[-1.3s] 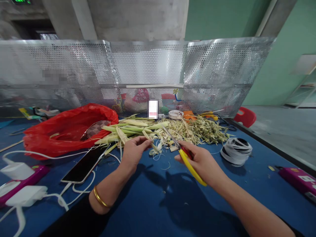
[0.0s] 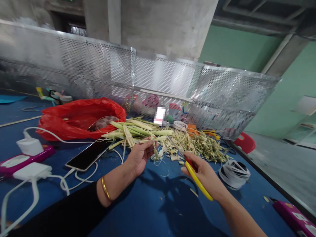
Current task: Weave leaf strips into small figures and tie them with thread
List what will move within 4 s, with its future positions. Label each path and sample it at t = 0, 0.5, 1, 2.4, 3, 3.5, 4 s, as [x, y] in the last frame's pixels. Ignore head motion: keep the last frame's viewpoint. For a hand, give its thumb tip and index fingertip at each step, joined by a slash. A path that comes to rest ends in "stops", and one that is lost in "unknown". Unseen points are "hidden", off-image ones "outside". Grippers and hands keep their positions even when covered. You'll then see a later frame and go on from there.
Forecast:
red and yellow handled scissors: [187, 162] [183, 166] [184, 167] [184, 168] [188, 163] [186, 166] [214, 179]
small woven husk figure: [154, 144] [152, 145] [152, 145] [160, 153] [162, 153] [162, 153] [170, 158]
left hand: [154, 142]/[153, 138] [158, 144]/[156, 141] [158, 143]/[155, 141] [163, 154]/[165, 157] [165, 151]/[165, 154] [167, 156]/[163, 150] [173, 161]/[168, 155]
right hand: [180, 169]/[180, 156] [179, 175]/[175, 163] [179, 174]/[177, 171] [182, 176]/[177, 172] [186, 169]/[181, 163] [187, 174]/[186, 164] [174, 166]/[172, 164]

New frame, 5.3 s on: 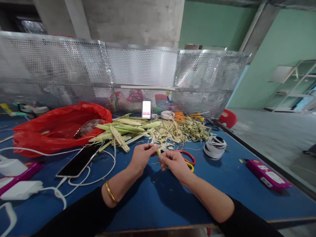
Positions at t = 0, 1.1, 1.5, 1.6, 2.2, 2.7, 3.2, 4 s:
red and yellow handled scissors: [183, 157] [183, 157] [183, 157] [183, 157] [183, 157] [183, 157] [183, 157] [170, 155]
small woven husk figure: [159, 151] [158, 151] [160, 147] [160, 148] [158, 151] [167, 146] hidden hidden
left hand: [161, 145]/[158, 149] [158, 144]/[158, 149] [157, 150]/[161, 142] [158, 148]/[160, 142] [162, 150]/[159, 149] [150, 143]/[148, 143] [154, 150]/[154, 148] [151, 149]/[154, 147]
right hand: [158, 155]/[161, 162] [158, 156]/[162, 162] [163, 152]/[163, 157] [163, 152]/[162, 157] [158, 156]/[160, 162] [166, 145]/[167, 149] [173, 145]/[175, 146] [188, 165]/[178, 154]

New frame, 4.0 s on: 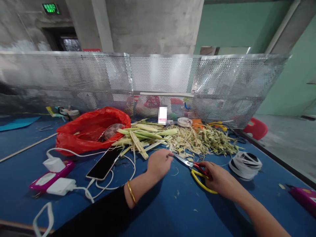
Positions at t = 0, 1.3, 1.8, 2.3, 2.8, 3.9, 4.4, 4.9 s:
narrow pale husk strip: [154, 145] [171, 154] [170, 169] [173, 169] [170, 170] [165, 162] [172, 168] [166, 158]
left hand: [171, 158]/[173, 156] [147, 142]/[147, 143] [169, 162]/[168, 167] [171, 164]/[170, 168] [171, 166]/[170, 169] [173, 167]/[170, 168] [172, 169]/[171, 164] [165, 161]/[163, 164]
right hand: [211, 180]/[198, 166] [180, 162]/[180, 171] [170, 170]/[170, 179] [171, 174]/[177, 176] [172, 171]/[175, 175] [171, 175]/[175, 178] [177, 172]/[178, 173] [212, 175]/[199, 165]

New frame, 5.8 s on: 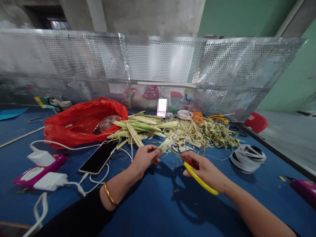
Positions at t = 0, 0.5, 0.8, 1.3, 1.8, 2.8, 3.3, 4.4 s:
red and yellow handled scissors: [187, 163] [186, 164] [188, 162] [189, 159] [186, 165] [188, 162] [207, 166] [207, 166]
narrow pale husk strip: [162, 147] [163, 150] [161, 152] [93, 126] [108, 138] stops
large green corn husk: hidden hidden hidden hidden hidden [137, 116] [168, 146] [170, 152]
pale folded corn husk: [135, 135] [135, 135] [135, 135] [135, 135] [138, 137] [127, 144] stops
left hand: [163, 149]/[161, 152] [166, 152]/[163, 155] [165, 153]/[163, 156] [120, 133]/[125, 133] [145, 143]/[142, 146] [135, 121]/[135, 120] [171, 136]/[166, 137] [171, 155]/[172, 153]
right hand: [183, 173]/[181, 162] [181, 171]/[182, 165] [183, 167]/[183, 160] [190, 165]/[189, 154] [194, 170]/[187, 160] [196, 165]/[191, 159] [184, 157]/[184, 156] [176, 164]/[177, 163]

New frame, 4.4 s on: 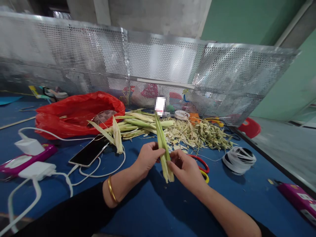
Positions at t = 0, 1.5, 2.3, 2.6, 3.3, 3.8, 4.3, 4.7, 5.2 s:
large green corn husk: [163, 149] [165, 151] [171, 148] [173, 144] [180, 139] [184, 137] [171, 150] [180, 154] [190, 149]
narrow green husk piece: hidden hidden hidden hidden [152, 136] [133, 115] [136, 131] stops
thin husk sliver: hidden hidden hidden hidden hidden [173, 143] [166, 167] [167, 167] [127, 123]
left hand: [165, 152]/[166, 151] [168, 151]/[166, 151] [176, 152]/[175, 151] [170, 149]/[169, 148] [155, 135]/[158, 136] [137, 121]/[133, 115] [164, 140]/[163, 142] [169, 143]/[163, 150] [121, 116]/[122, 120]
right hand: [169, 161]/[170, 160] [172, 164]/[167, 163] [173, 159]/[174, 165] [180, 153]/[180, 158] [186, 146]/[186, 148] [189, 143]/[189, 145] [176, 154]/[176, 158] [180, 150]/[188, 159] [185, 147]/[187, 153]

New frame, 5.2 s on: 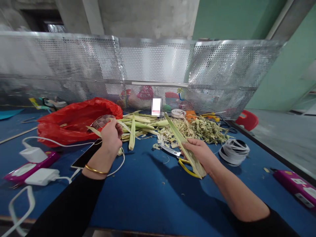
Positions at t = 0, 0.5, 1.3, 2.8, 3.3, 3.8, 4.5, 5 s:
red and yellow handled scissors: [182, 157] [182, 157] [182, 144] [187, 150] stops
large green corn husk: [185, 145] [169, 162] [136, 166] [151, 166] [166, 144] [166, 144] [158, 139] [160, 140]
left hand: [118, 120]/[118, 123] [158, 135]/[159, 137] [152, 138]/[154, 140] [153, 133]/[154, 133] [173, 155]/[169, 153] [171, 157]/[170, 157] [167, 152]/[167, 152] [166, 154]/[165, 155]
right hand: [180, 144]/[182, 149] [166, 159]/[168, 165] [183, 152]/[178, 141] [157, 169]/[162, 169] [169, 156]/[174, 161] [171, 151]/[172, 154] [169, 157]/[170, 159] [172, 159]/[170, 162]

